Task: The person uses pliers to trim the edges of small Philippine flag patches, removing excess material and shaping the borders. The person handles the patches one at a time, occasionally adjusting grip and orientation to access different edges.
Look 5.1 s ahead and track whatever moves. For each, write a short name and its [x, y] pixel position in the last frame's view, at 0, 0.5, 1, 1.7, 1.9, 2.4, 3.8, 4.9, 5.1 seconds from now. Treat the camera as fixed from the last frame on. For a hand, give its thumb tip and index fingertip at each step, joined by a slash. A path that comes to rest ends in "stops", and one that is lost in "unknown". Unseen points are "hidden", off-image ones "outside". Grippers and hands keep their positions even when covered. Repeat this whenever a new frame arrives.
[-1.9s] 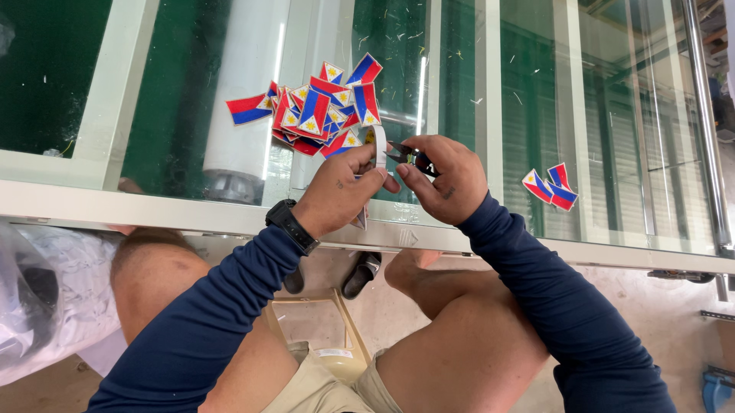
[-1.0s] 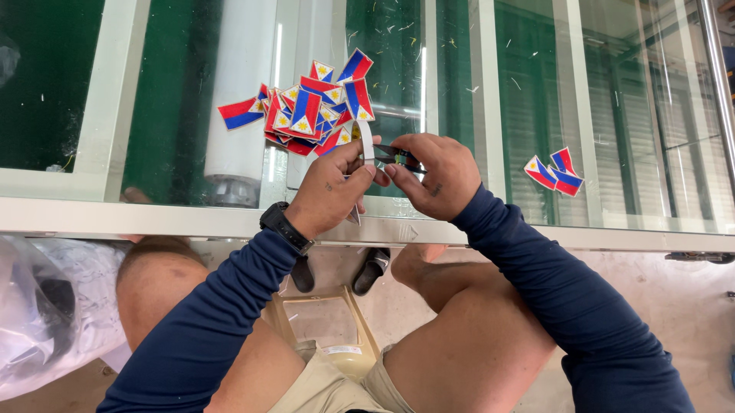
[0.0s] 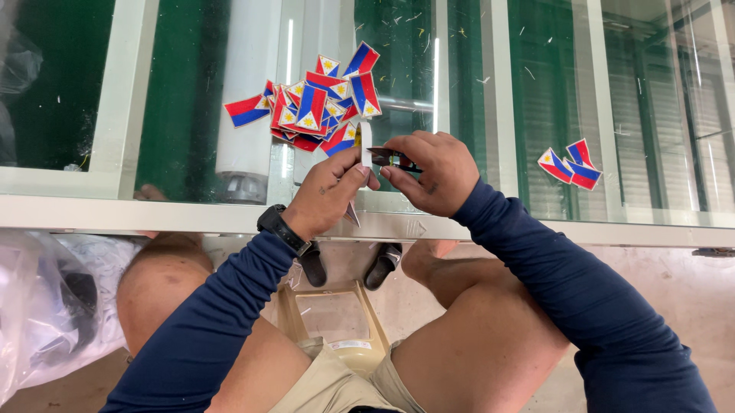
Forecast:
black thread snips: [394, 158] [391, 160] [391, 160] [388, 161] [387, 162] [388, 161] [419, 145] [392, 164] [403, 154]
roll of white tape: [364, 145] [366, 143] [367, 143] [369, 145] [368, 145] [367, 145] [354, 138] [332, 129] [324, 130]
Philippine flag patch: [353, 215] [358, 218] [357, 218] [358, 220] [358, 220] [358, 220] [331, 191] [342, 160] [351, 147]
left hand: [362, 168]/[378, 158] [368, 171]/[382, 163] [368, 173]/[381, 161] [370, 174]/[387, 148] [372, 174]/[388, 145] [372, 172]/[389, 147] [349, 147]/[349, 147] [317, 132]/[323, 109] [335, 141]/[350, 123]
right hand: [387, 173]/[388, 150] [391, 174]/[386, 148] [391, 175]/[385, 148] [391, 170]/[388, 148] [391, 171]/[386, 149] [393, 168]/[386, 149] [391, 151]/[393, 132] [373, 175]/[371, 169] [377, 163]/[376, 161]

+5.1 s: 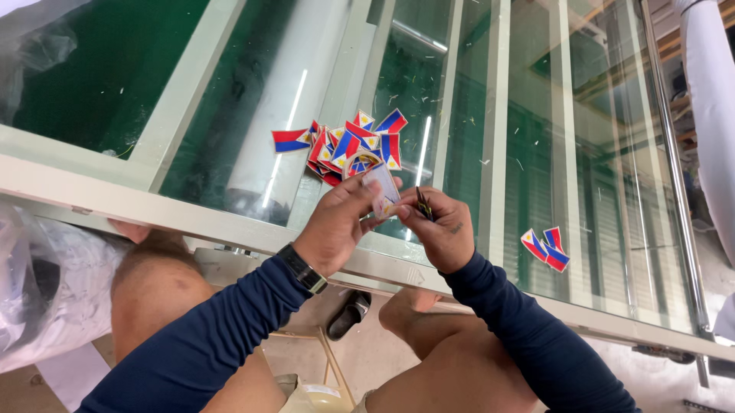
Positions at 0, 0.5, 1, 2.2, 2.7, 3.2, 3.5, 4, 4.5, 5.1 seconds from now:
black thread snips: [424, 206] [451, 213] [432, 255] [484, 262] [450, 275] [424, 267] [419, 267] [421, 263] [416, 261] [413, 261]
Philippine flag patch: [381, 190] [384, 209] [409, 224] [384, 226] [397, 210] [406, 210] [406, 206] stops
small piece of white tape: hidden [417, 195] [420, 214] [455, 230] [431, 235] [415, 226] [414, 225] [416, 222] [413, 221] hidden
left hand: [372, 182]/[385, 171] [377, 208]/[393, 189] [399, 234]/[418, 199] [368, 190]/[374, 222] [382, 209]/[403, 196] [396, 236]/[403, 181] [395, 233]/[395, 177] [398, 235]/[402, 186] [397, 230]/[398, 186] [396, 232]/[406, 198]
right hand: [399, 209]/[398, 207] [423, 196]/[430, 192] [427, 215]/[434, 211] [461, 222]/[470, 220] [442, 231]/[446, 230] [426, 230]/[426, 224] [424, 229]/[423, 225] [431, 229]/[425, 223] [425, 230]/[419, 222] [413, 240]/[412, 220]

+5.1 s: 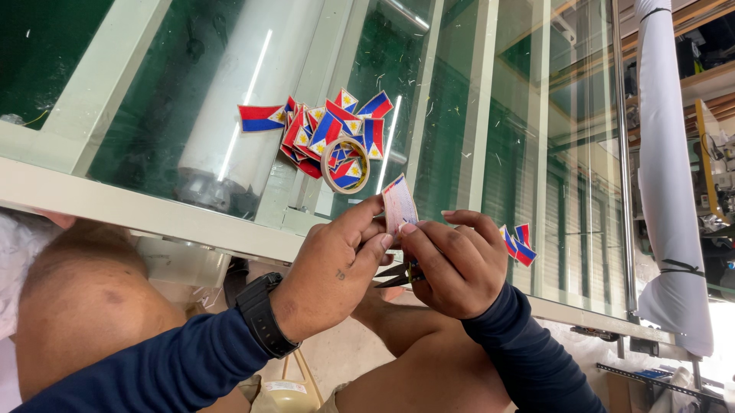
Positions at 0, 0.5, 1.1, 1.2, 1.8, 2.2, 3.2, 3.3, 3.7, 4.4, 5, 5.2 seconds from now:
black thread snips: [404, 273] [405, 276] [455, 242] [439, 246] [414, 239] [412, 238] [413, 245] [415, 245] [416, 242] [394, 209] [401, 196] [417, 180]
Philippine flag patch: [400, 206] [399, 206] [386, 209] [379, 208] [378, 211] [380, 213] [387, 223] [387, 223] [386, 219] [375, 194] [378, 191] [382, 192]
left hand: [387, 238]/[398, 199] [384, 233]/[398, 207] [378, 223]/[390, 202] [376, 219]/[383, 204] [377, 224]/[378, 211] [374, 219]/[382, 213] [382, 253]/[394, 230] [383, 253]/[395, 230] [378, 246]/[391, 225] [360, 213]/[365, 181] [361, 212]/[367, 178] [366, 211]/[372, 174]
right hand: [404, 247]/[408, 229] [409, 251]/[403, 226] [431, 258]/[426, 218] [429, 260]/[430, 221] [410, 250]/[427, 228] [407, 245]/[426, 229] [408, 254]/[424, 233] [409, 254]/[426, 233] [414, 251]/[429, 231] [366, 225]/[371, 208] [374, 213]/[372, 205] [399, 184]/[379, 191]

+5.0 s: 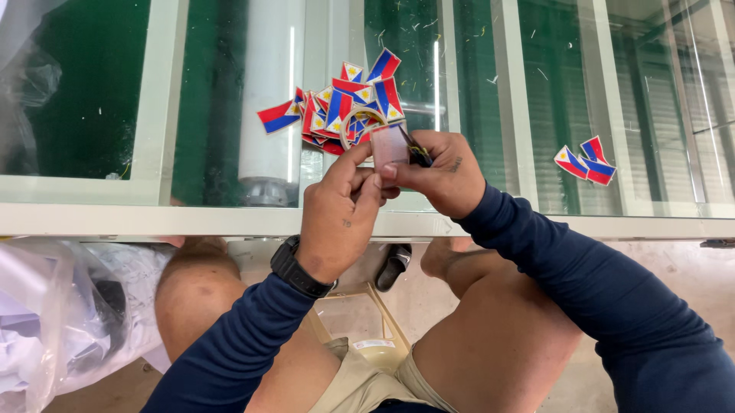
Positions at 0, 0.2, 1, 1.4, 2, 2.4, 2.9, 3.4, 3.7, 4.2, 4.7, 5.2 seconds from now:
black thread snips: [416, 149] [425, 129] [424, 148] [420, 140] [433, 120] [425, 130] [483, 98] [427, 139] [379, 153] [415, 156] [422, 158] [416, 167]
roll of white tape: [363, 130] [363, 130] [363, 130] [363, 130] [363, 130] [363, 130] [363, 130] [363, 130] [365, 134] [387, 124] [391, 136] [389, 156]
Philippine flag patch: [389, 150] [391, 150] [398, 144] [398, 136] [391, 151] [384, 156] [328, 116] [309, 132] [288, 125] [306, 127] [329, 140] [322, 140]
left hand: [376, 175]/[374, 141] [378, 173]/[375, 136] [395, 169]/[390, 178] [393, 170]/[395, 171] [370, 171]/[381, 178] [387, 170]/[382, 177] [333, 134]/[335, 135] [315, 144]/[323, 137] [306, 132]/[304, 122] [314, 151]/[329, 129] [313, 145]/[342, 115] [331, 144]/[338, 118]
right hand: [392, 173]/[392, 166] [407, 137]/[392, 151] [399, 159]/[397, 158] [403, 147]/[395, 146] [409, 131]/[410, 147] [399, 145]/[408, 156] [467, 105]/[431, 101] [409, 139]/[403, 136] [368, 165]/[365, 143] [399, 162]/[399, 149] [415, 165]/[408, 151] [412, 177]/[409, 164]

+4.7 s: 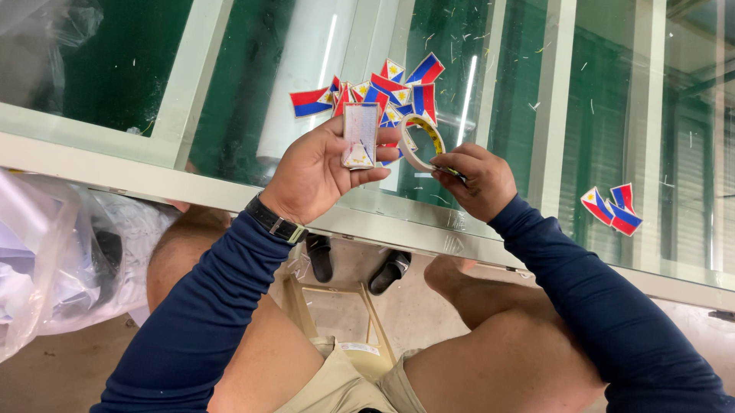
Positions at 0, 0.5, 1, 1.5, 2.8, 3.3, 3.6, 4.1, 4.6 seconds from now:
black thread snips: [448, 172] [440, 179] [449, 172] [463, 141] [415, 186] [461, 177] [439, 187] [435, 193] [420, 166]
roll of white tape: [421, 143] [415, 163] [414, 163] [430, 178] [415, 157] [428, 137] [415, 146] [392, 170] [393, 179]
Philippine flag patch: [359, 135] [351, 135] [361, 138] [415, 160] [360, 121] [358, 134] [371, 145] [364, 150] [366, 153]
left hand: [342, 137]/[378, 112] [360, 140]/[372, 115] [364, 153]/[376, 102] [408, 185]/[414, 169] [357, 136]/[342, 90] [381, 150]/[372, 108] [400, 165]/[389, 118] [375, 155]/[367, 152] [383, 159]/[378, 148]
right hand: [439, 177]/[435, 162] [433, 189]/[432, 175] [432, 180]/[435, 160] [431, 149]/[436, 157] [418, 191]/[416, 181] [443, 178]/[442, 165] [427, 189]/[426, 175] [416, 202]/[417, 175] [420, 178]/[424, 154]

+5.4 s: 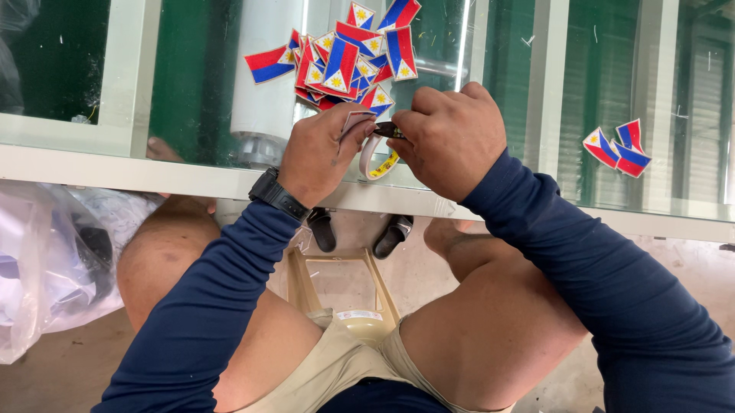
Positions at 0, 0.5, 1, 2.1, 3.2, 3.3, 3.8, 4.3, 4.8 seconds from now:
black thread snips: [390, 131] [432, 112] [416, 115] [424, 188] [414, 187] [414, 186] [478, 149] [418, 125] [428, 123]
roll of white tape: [380, 155] [373, 150] [360, 151] [360, 151] [360, 151] [360, 151] hidden hidden hidden
Philippine flag patch: [355, 124] [326, 102] [359, 125] [401, 150] [399, 148] [399, 148] [378, 143] [385, 141] [384, 147]
left hand: [368, 128]/[366, 110] [349, 100]/[352, 103] [381, 124]/[385, 123] [401, 170]/[410, 130] [396, 167]/[409, 135] [394, 169]/[409, 136] [371, 155]/[400, 130] [383, 150]/[395, 142] [383, 142]/[399, 142]
right hand: [393, 143]/[402, 130] [405, 136]/[414, 105] [403, 130]/[407, 124] [408, 147]/[416, 135] [404, 151]/[404, 138] [401, 154]/[402, 138] [428, 139]/[417, 110] [393, 143]/[398, 135] [408, 130]/[403, 132]

